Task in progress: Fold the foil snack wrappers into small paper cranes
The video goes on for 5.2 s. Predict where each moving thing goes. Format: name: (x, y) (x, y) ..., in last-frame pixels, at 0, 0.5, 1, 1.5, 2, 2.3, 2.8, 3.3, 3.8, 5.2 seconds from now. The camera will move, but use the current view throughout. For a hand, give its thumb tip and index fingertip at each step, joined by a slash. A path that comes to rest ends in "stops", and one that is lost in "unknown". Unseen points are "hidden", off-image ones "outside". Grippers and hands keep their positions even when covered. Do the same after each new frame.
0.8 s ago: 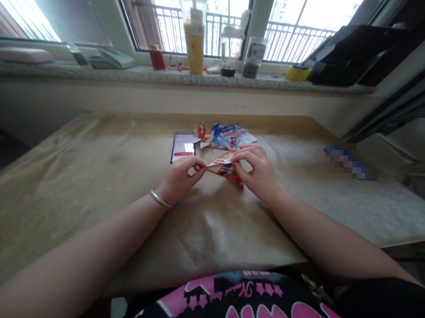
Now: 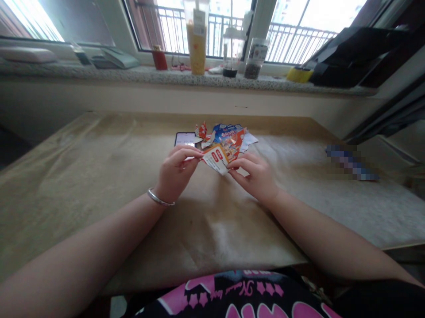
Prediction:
blue and red snack wrapper sheet: (224, 153) (222, 163) (220, 164) (219, 161) (216, 165) (216, 167) (215, 168) (213, 166) stops
left hand: (200, 158)/(202, 159) (204, 171)/(210, 172) (206, 172)/(210, 172) (202, 168)/(210, 161) (204, 174)/(208, 170) (207, 175)/(206, 176) (213, 186)/(217, 185) (213, 190)/(217, 189) (213, 190)/(220, 184) (216, 191)/(224, 191)
right hand: (231, 170)/(229, 170) (228, 176)/(225, 175) (230, 170)/(228, 158) (235, 166)/(233, 163) (233, 175)/(231, 176) (234, 175)/(233, 178) (232, 179)/(227, 180) (228, 178)/(224, 180) (228, 174)/(226, 175) (233, 162)/(230, 163)

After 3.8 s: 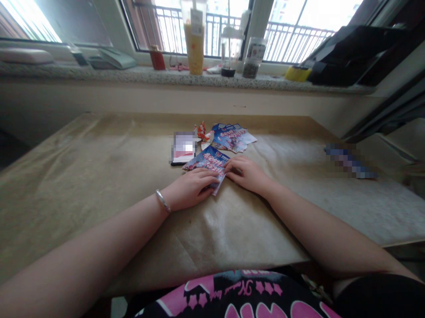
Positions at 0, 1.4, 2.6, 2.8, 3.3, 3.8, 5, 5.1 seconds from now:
blue and red snack wrapper sheet: (211, 166) (211, 166) (213, 168) (213, 168) (213, 167) (214, 167) (216, 175) (216, 176)
left hand: (213, 190)/(220, 184) (216, 191)/(224, 191) (218, 191)/(227, 187) (218, 191)/(227, 187) (218, 191)/(227, 186) (217, 191)/(225, 189) (218, 202)/(220, 158) (219, 205)/(221, 158)
right hand: (227, 174)/(226, 175) (232, 161)/(229, 163) (227, 166)/(231, 160) (227, 167)/(229, 163) (226, 167)/(227, 166) (225, 168)/(228, 158) (224, 176)/(223, 173) (223, 177)/(223, 174)

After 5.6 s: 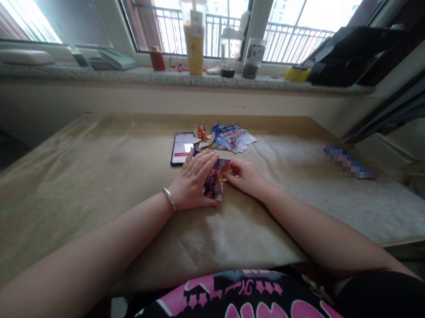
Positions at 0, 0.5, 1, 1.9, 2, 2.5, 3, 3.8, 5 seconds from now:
blue and red snack wrapper sheet: (216, 177) (212, 174) (209, 171) (213, 171) (213, 170) (212, 170) (211, 171) (214, 164) (216, 165)
left hand: (219, 204)/(219, 155) (218, 192)/(211, 149) (215, 184)/(207, 146) (213, 178)/(218, 152) (212, 176)/(219, 152) (210, 173)/(219, 153) (207, 171)/(219, 155) (218, 178)/(216, 171) (211, 170)/(209, 169)

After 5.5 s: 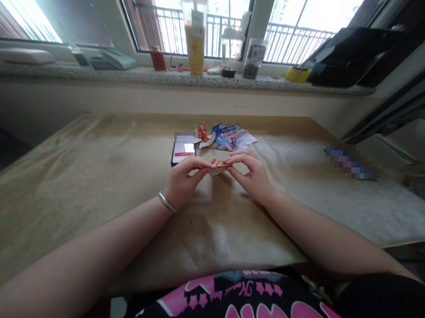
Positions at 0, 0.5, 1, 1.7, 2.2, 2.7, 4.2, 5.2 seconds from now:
left hand: (211, 170)/(210, 168) (213, 172)/(212, 171) (215, 175)/(215, 175) (216, 176)/(212, 179) (215, 179)/(212, 183) (214, 177)/(210, 181) (204, 169)/(204, 170) (208, 178)/(215, 179)
right hand: (228, 168)/(227, 166) (226, 171)/(226, 173) (224, 174)/(222, 176) (222, 176)/(220, 177) (222, 179)/(218, 180) (225, 176)/(222, 176) (230, 168)/(228, 170) (226, 173)/(228, 148)

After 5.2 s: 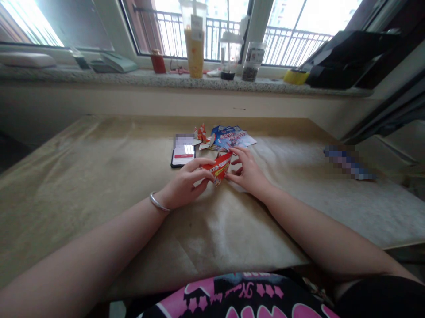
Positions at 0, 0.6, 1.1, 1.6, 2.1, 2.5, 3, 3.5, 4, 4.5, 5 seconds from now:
left hand: (208, 180)/(215, 181) (210, 187)/(218, 164) (215, 195)/(227, 189) (212, 185)/(218, 184) (217, 190)/(221, 187) (217, 191)/(223, 187) (217, 192)/(226, 186) (217, 196)/(229, 188) (219, 198)/(227, 184) (217, 194)/(221, 186) (217, 193)/(220, 169)
right hand: (226, 175)/(227, 151) (228, 173)/(228, 165) (243, 178)/(238, 174) (233, 179)/(233, 178) (230, 174)/(229, 176) (228, 172)/(227, 171) (230, 167)/(231, 166) (232, 165)/(233, 154) (229, 169)/(226, 163) (227, 174)/(225, 162) (227, 177)/(226, 155)

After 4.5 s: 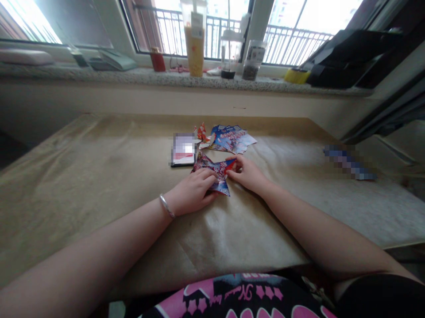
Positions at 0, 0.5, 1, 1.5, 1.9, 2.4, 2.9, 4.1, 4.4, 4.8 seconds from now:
left hand: (217, 194)/(221, 185) (217, 193)/(220, 168) (212, 192)/(219, 160) (216, 193)/(218, 158) (216, 189)/(216, 153) (214, 183)/(210, 149) (215, 181)/(216, 167) (214, 176)/(213, 169) (215, 176)/(214, 174) (213, 174)/(211, 173)
right hand: (227, 173)/(225, 162) (227, 177)/(226, 154) (224, 174)/(224, 162) (223, 174)/(223, 174) (224, 171)/(224, 171) (221, 176)/(219, 167) (222, 175)/(219, 170) (226, 173)/(223, 171) stops

